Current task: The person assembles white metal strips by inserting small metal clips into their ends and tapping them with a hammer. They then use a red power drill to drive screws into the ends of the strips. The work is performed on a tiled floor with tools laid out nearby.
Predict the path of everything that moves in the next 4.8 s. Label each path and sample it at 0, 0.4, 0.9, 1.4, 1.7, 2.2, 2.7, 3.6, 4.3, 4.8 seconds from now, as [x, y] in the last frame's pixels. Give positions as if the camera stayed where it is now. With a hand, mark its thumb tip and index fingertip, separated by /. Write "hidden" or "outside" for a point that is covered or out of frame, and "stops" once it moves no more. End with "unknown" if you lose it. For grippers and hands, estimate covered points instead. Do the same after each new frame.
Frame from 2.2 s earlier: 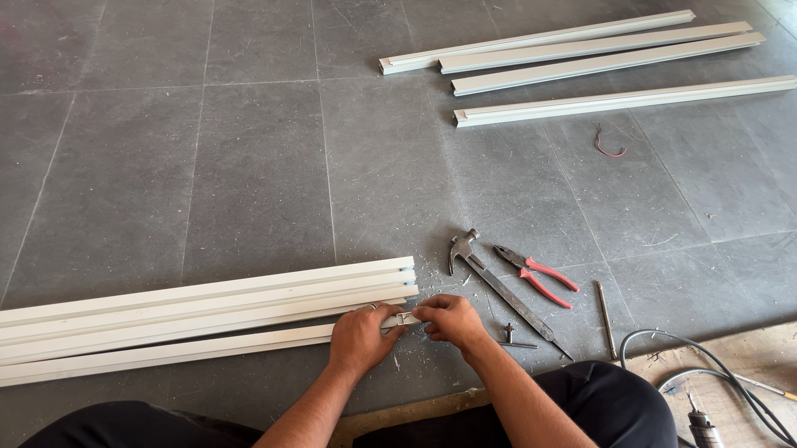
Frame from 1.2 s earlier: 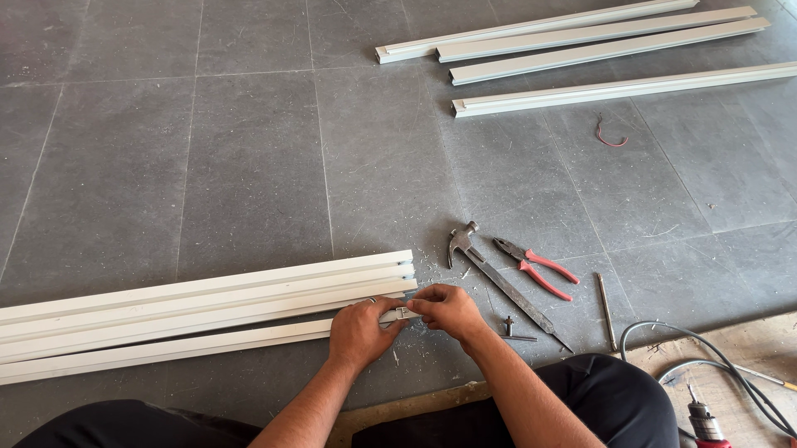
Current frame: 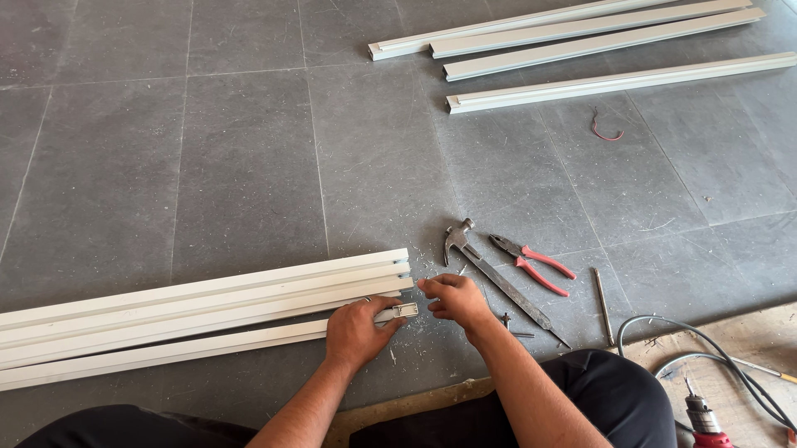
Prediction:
claw hammer with flat metal handle: [494, 276] [494, 276] [495, 275] [488, 282] [466, 302] [470, 304] [464, 308] [467, 259] stops
small metal clip: [401, 311] [400, 311] [400, 313] [402, 313] [398, 312] [397, 314] [403, 313] [414, 313] [429, 313] [404, 278]
white metal strip: [199, 347] [199, 346] [194, 348] [199, 348] [198, 345] [197, 346] [197, 347] [202, 345] [208, 352] [216, 346]
left hand: [406, 324]/[396, 307] [404, 324]/[397, 308] [404, 324]/[397, 308] [404, 323]/[398, 307] [403, 322]/[387, 308] [402, 323]/[391, 306] [404, 325]/[391, 308] [407, 321]/[405, 302] [415, 317]/[410, 308] [406, 289]/[397, 273]
right hand: [420, 283]/[425, 290] [428, 277]/[430, 281] [475, 276]/[491, 254] [467, 286]/[480, 281] [438, 313]/[445, 299] [440, 311]/[446, 297] [437, 319]/[443, 305] [453, 257]/[462, 261] stops

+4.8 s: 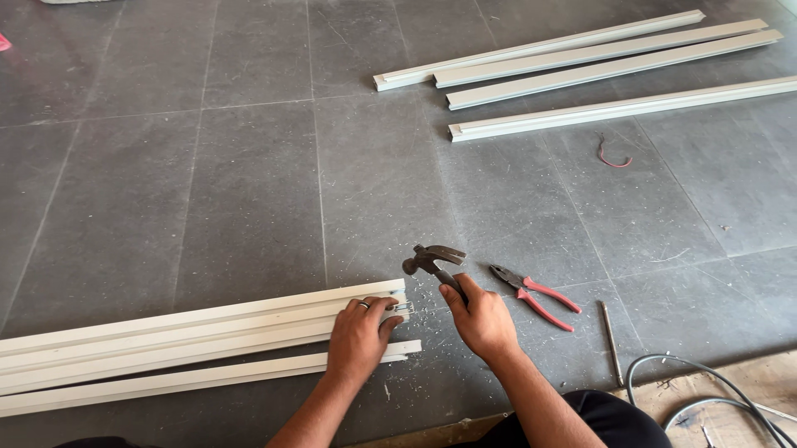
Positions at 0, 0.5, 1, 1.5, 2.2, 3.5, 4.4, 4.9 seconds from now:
claw hammer with flat metal handle: [457, 290] [457, 288] [456, 288] [456, 287] [455, 289] [467, 330] [454, 298] [459, 291]
small metal clip: [398, 309] [399, 318] [398, 324] [399, 323] [398, 323] [395, 325] [398, 322] [402, 322]
left hand: [400, 320]/[391, 303] [391, 329]/[387, 312] [396, 335]/[390, 316] [399, 336]/[392, 316] [398, 335]/[391, 319] [399, 336]/[389, 316] [399, 331]/[393, 312] [400, 330]/[390, 320]
right hand: [443, 286]/[452, 292] [442, 284]/[452, 291] [441, 284]/[451, 291] [440, 285]/[450, 293] [440, 286]/[450, 295] [430, 329]/[449, 328] [438, 296]/[445, 288] [446, 288]/[454, 289]

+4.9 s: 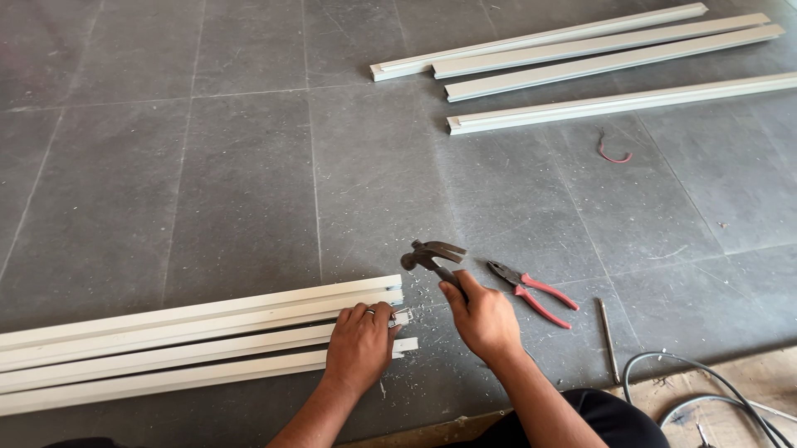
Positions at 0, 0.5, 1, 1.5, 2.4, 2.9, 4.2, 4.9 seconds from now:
small metal clip: [398, 319] [390, 294] [389, 284] [390, 296] [395, 299] stops
left hand: [396, 327]/[387, 317] [386, 301]/[381, 286] [388, 298]/[380, 280] [388, 307]/[383, 290] [405, 309]/[397, 291] stops

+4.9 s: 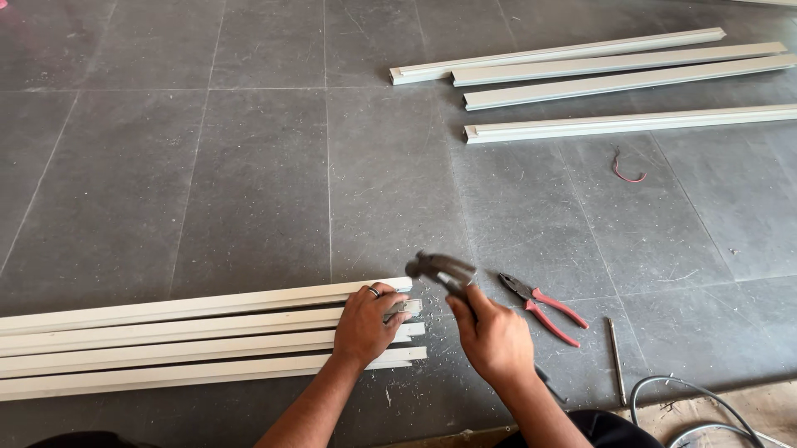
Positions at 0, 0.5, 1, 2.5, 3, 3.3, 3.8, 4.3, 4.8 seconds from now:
claw hammer with flat metal handle: [467, 302] [471, 299] [475, 288] [455, 291] [454, 297] [494, 303] [496, 317] [498, 325] [498, 325]
small metal clip: [406, 307] [421, 308] [398, 274] [398, 281] [397, 288] [400, 278] [411, 277] [423, 285] [423, 285]
white metal strip: [208, 375] [208, 375] [208, 375] [208, 375] [208, 375] [208, 375] [208, 375] [182, 384] [192, 350]
white metal strip: [208, 350] [208, 350] [208, 350] [208, 350] [208, 350] [208, 350] [208, 350] [181, 363] [193, 364]
white metal strip: [208, 327] [215, 330] [212, 334] [212, 334] [212, 334] [212, 334] [212, 334] [185, 340] [194, 376]
white metal strip: [208, 305] [208, 305] [217, 308] [217, 305] [212, 309] [213, 304] [199, 317] [183, 326] [190, 394]
left hand: [408, 317]/[404, 299] [415, 315]/[411, 295] [401, 287]/[391, 270] [400, 293]/[394, 276] [400, 293]/[393, 276] [401, 287]/[395, 268] [419, 297]/[403, 251] [327, 384]/[333, 291] [335, 363]/[354, 303]
right hand: [452, 302]/[461, 299] [456, 294]/[464, 295] [463, 285]/[472, 291] [443, 289]/[452, 292] [444, 294]/[453, 295] [473, 286]/[484, 285] [466, 306]/[480, 284] [433, 332]/[443, 298] [381, 371]/[357, 339]

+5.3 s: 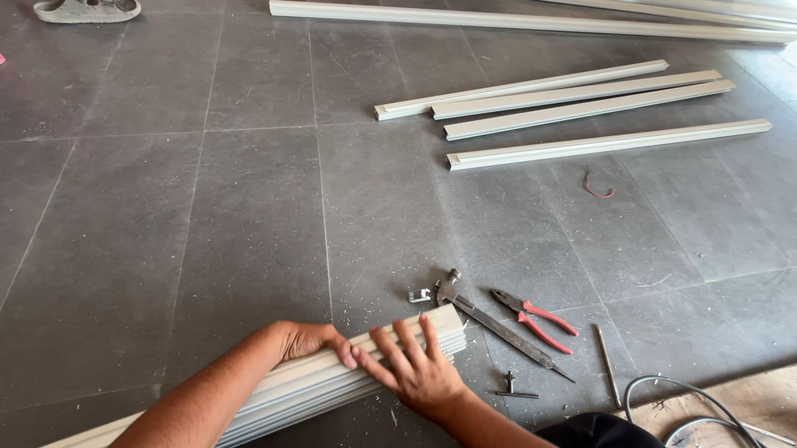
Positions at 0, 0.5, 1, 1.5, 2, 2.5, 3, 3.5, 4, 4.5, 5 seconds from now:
small metal clip: [420, 295] [420, 295] [420, 295] [420, 295] [430, 301] [407, 358] [393, 343] [399, 359] [406, 365] stops
white metal strip: [274, 377] [209, 363] [194, 350] [192, 351] [189, 343] stops
white metal strip: [274, 393] [209, 381] [192, 369] [190, 369] [189, 361] stops
white metal strip: [274, 408] [210, 399] [191, 388] [189, 388] [188, 380] stops
white metal strip: [274, 423] [207, 422] [185, 414] [183, 412] [179, 413] [179, 413] [179, 413] [188, 414] [192, 408] stops
left hand: [348, 361]/[356, 375] [314, 409]/[329, 324] [317, 403]/[305, 314] [312, 403]/[307, 314] [342, 400]/[322, 309] [405, 374]/[403, 338] [396, 355]/[391, 335] [409, 371]/[400, 351] [408, 380]/[402, 360] stops
right hand: [380, 373]/[356, 346] [388, 391]/[372, 315] [417, 336]/[416, 303] [416, 317]/[421, 289] [424, 313]/[436, 294] [416, 340]/[422, 359] [424, 346]/[433, 345] [422, 376]/[425, 367] [433, 359]/[432, 352] [435, 350]/[431, 342] [434, 349]/[431, 338]

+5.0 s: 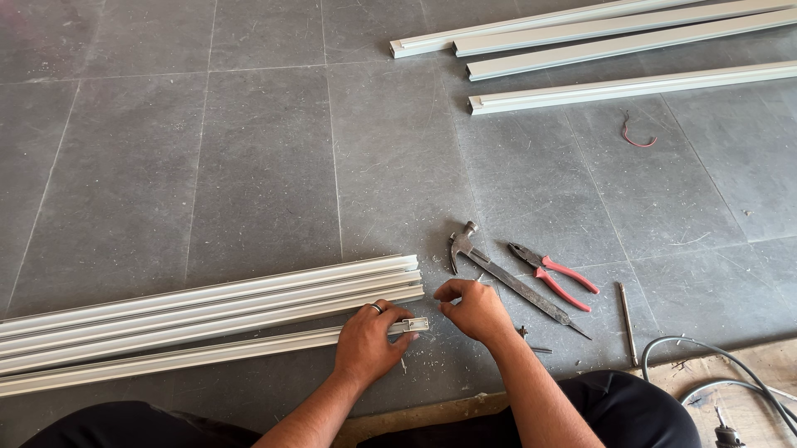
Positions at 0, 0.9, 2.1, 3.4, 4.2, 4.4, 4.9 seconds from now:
claw hammer with flat metal handle: [508, 280] [508, 280] [514, 277] [481, 321] [478, 282] stops
small metal clip: [412, 325] [412, 324] [413, 326] [402, 328] [413, 316] [408, 294] [411, 295]
left hand: [416, 339]/[408, 321] [415, 339]/[406, 321] [414, 339]/[406, 322] [416, 343]/[405, 325] [416, 326]/[405, 311] [411, 303]/[402, 285] [404, 307]/[396, 292]
right hand: [442, 308]/[439, 297] [441, 307]/[439, 294] [490, 270]/[500, 254] [446, 331]/[461, 320] [452, 272]/[468, 281] stops

